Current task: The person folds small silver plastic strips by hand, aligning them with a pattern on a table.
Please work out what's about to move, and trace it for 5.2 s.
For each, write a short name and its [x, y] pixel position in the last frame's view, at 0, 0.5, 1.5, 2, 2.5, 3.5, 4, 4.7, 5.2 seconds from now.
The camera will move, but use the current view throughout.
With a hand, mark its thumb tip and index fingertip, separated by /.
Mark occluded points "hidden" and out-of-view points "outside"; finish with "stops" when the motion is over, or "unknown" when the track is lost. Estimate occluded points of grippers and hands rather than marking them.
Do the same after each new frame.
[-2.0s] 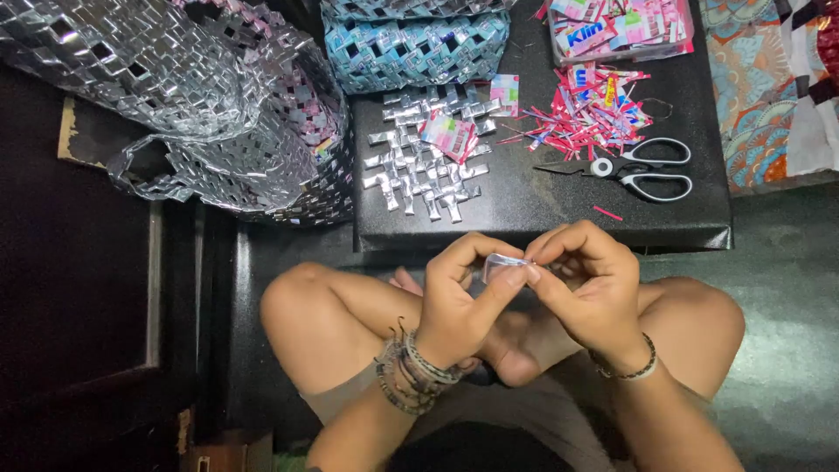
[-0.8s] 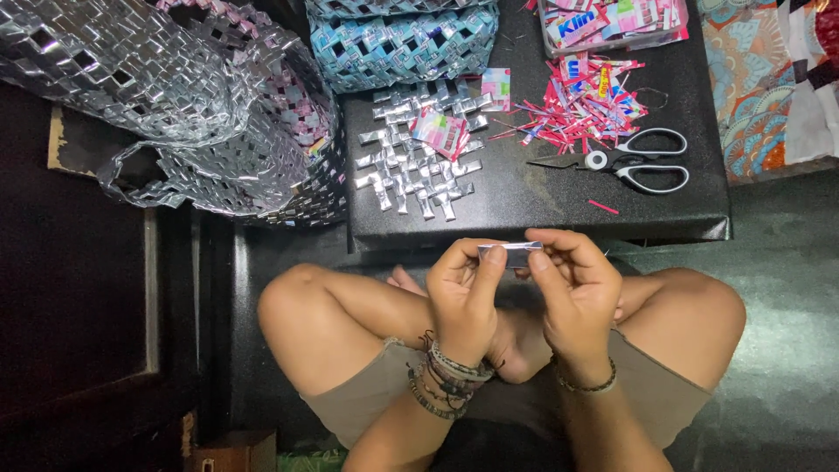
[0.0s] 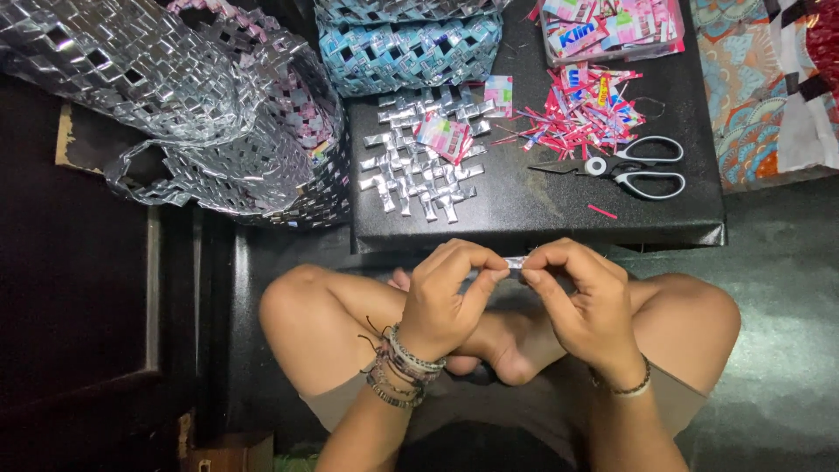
small silver plastic wrapper strip: [514, 264] [513, 248] [496, 262] [498, 270] [507, 276] [502, 271] [520, 268] [524, 265] [504, 265]
left hand: [502, 265]/[504, 268] [519, 269]/[520, 267] [489, 264]/[497, 273] [494, 270]/[502, 279] [502, 276]/[509, 284] [494, 278]/[495, 269] [511, 263]/[514, 262] [522, 261]/[519, 266] [482, 255]/[489, 263]
right hand: [525, 268]/[524, 270] [512, 281]/[529, 246] [514, 269]/[513, 269] [510, 270]/[512, 273] [515, 272]/[518, 277] [520, 279]/[532, 263] [520, 267]/[517, 263] [525, 264]/[522, 266] [511, 266]/[514, 267]

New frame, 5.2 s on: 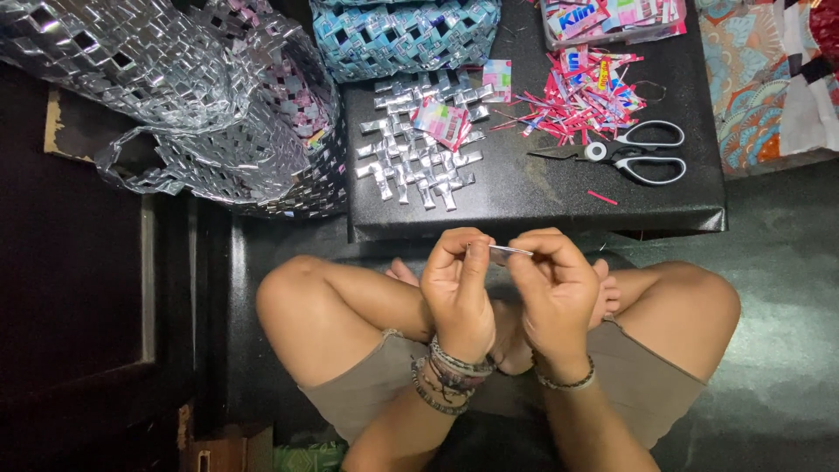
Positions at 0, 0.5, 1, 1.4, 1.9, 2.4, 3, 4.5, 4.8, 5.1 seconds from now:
small silver plastic wrapper strip: [505, 250] [503, 251] [510, 250] [515, 267] [521, 280] [510, 276] [524, 290] [523, 262] [522, 256] [528, 248]
left hand: [483, 240]/[489, 248] [478, 251]/[470, 226] [513, 260]/[510, 252] [513, 267]/[513, 254] [500, 278]/[511, 265] [498, 278]/[505, 261] [493, 289]/[500, 291] [522, 259]/[517, 269] [506, 244]/[509, 268] [536, 244]/[536, 246]
right hand: [512, 252]/[515, 253] [520, 258]/[524, 250] [518, 257]/[534, 229] [523, 266]/[520, 251] [545, 279]/[538, 265] [522, 279]/[517, 264] [557, 292]/[549, 295] [534, 261]/[526, 270] [546, 247]/[541, 259] [553, 241]/[547, 253]

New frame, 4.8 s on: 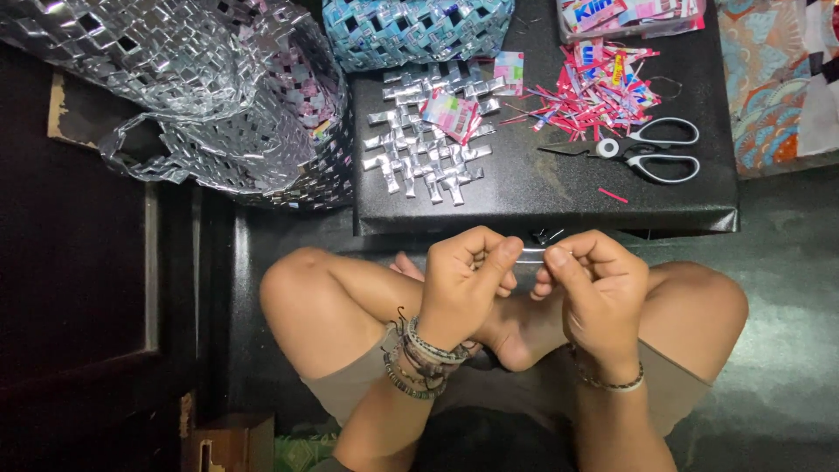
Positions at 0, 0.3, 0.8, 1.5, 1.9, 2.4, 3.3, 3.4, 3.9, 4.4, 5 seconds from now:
small silver plastic wrapper strip: [531, 256] [536, 248] [538, 251] [527, 249] [521, 247] [499, 245] [501, 240] [496, 237] [455, 218] [461, 217] [484, 231]
left hand: [515, 243]/[517, 267] [545, 244]/[546, 245] [509, 232]/[534, 276] [505, 233]/[524, 270] [504, 238]/[518, 269] [479, 230]/[488, 264] [491, 243]/[500, 245] [484, 239]/[495, 244] [454, 226]/[467, 232] [461, 221]/[472, 228] [476, 232]/[482, 237]
right hand: [555, 247]/[549, 259] [562, 241]/[556, 252] [567, 242]/[559, 256] [542, 240]/[534, 254] [530, 241]/[517, 251] [504, 258]/[513, 214] [519, 252]/[516, 233] [513, 252]/[509, 231] [470, 238]/[464, 214] [473, 229]/[474, 213] [498, 237]/[500, 250]

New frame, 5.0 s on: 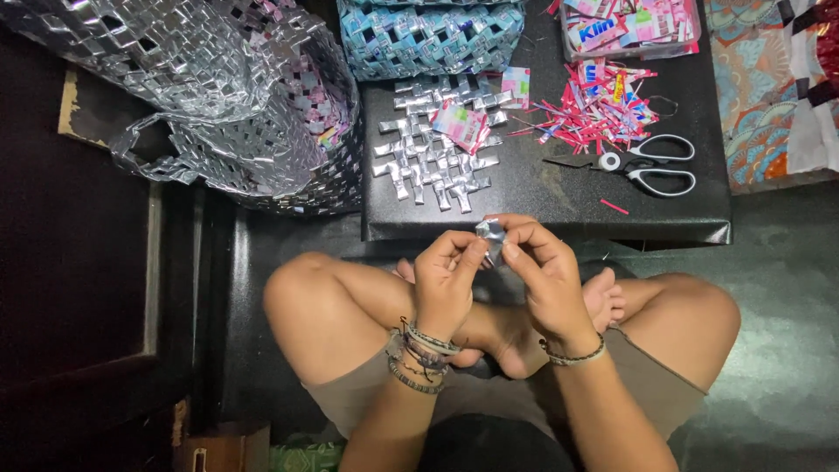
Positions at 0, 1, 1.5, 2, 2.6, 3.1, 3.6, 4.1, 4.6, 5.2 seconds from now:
small silver plastic wrapper strip: [490, 240] [533, 277] [552, 279] [568, 286] [553, 295] [587, 298] [617, 296] [603, 283] [571, 321] [561, 282]
left hand: [482, 241]/[487, 246] [511, 264]/[505, 260] [540, 257]/[530, 271] [551, 277]/[553, 275] [541, 297]/[541, 287] [565, 301]/[575, 293] [604, 298]/[623, 271] [581, 289]/[592, 270] [550, 336]/[535, 314] [546, 288]/[541, 281]
right hand: [505, 246]/[507, 259] [540, 266]/[563, 262] [569, 271]/[578, 283] [588, 276]/[595, 287] [561, 301]/[570, 292] [593, 304]/[609, 296] [618, 298]/[652, 303] [610, 290]/[624, 277] [615, 351]/[609, 344] [588, 285]/[588, 298]

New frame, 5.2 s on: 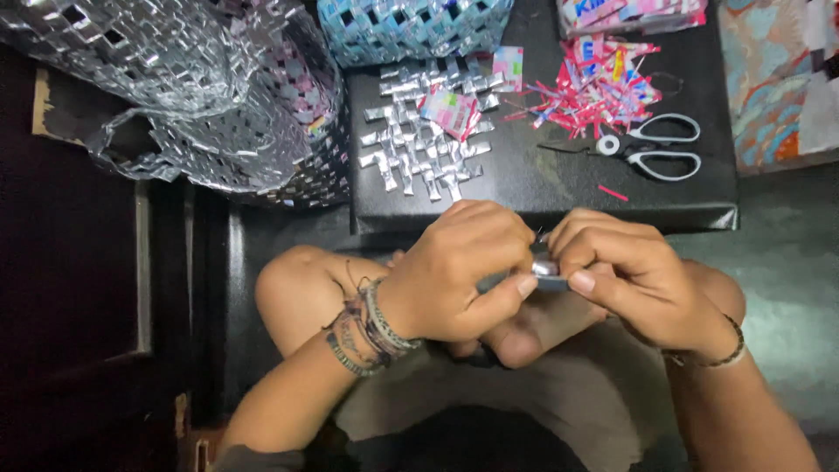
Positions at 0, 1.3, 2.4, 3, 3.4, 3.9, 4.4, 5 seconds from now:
small silver plastic wrapper strip: [543, 274] [503, 207] [516, 249] [520, 255] [516, 241] [512, 243] [522, 247] [513, 249]
left hand: [526, 281]/[521, 274] [486, 217]/[484, 215] [512, 253]/[510, 238] [506, 250]/[508, 256] [512, 251]/[512, 228] [512, 248]/[511, 220] [513, 252]/[518, 248] [503, 249]/[505, 249]
right hand: [573, 276]/[573, 290] [537, 228]/[537, 214] [525, 257]/[529, 244] [534, 258]/[537, 265] [537, 250]/[540, 236] [542, 248]/[543, 240] [543, 251]/[534, 245] [528, 254]/[527, 259]

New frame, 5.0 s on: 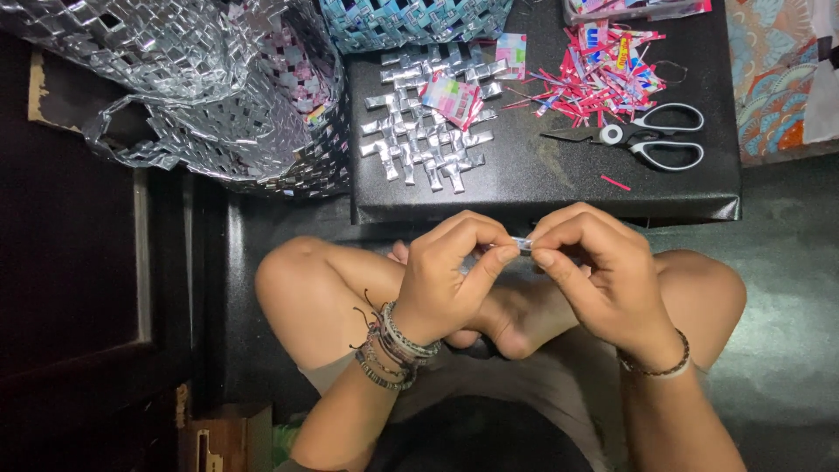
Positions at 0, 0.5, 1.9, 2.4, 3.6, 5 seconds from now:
small silver plastic wrapper strip: [522, 245] [520, 233] [554, 233] [544, 255] [541, 238] [524, 247]
left hand: [512, 245]/[513, 245] [522, 235]/[523, 224] [539, 240]/[538, 225] [528, 257]/[534, 255] [541, 236]/[543, 233] [508, 225]/[541, 236]
right hand: [536, 250]/[536, 255] [542, 237]/[546, 217] [579, 233]/[565, 226] [554, 263]/[555, 256] [554, 233]/[548, 242] [524, 255]/[524, 265]

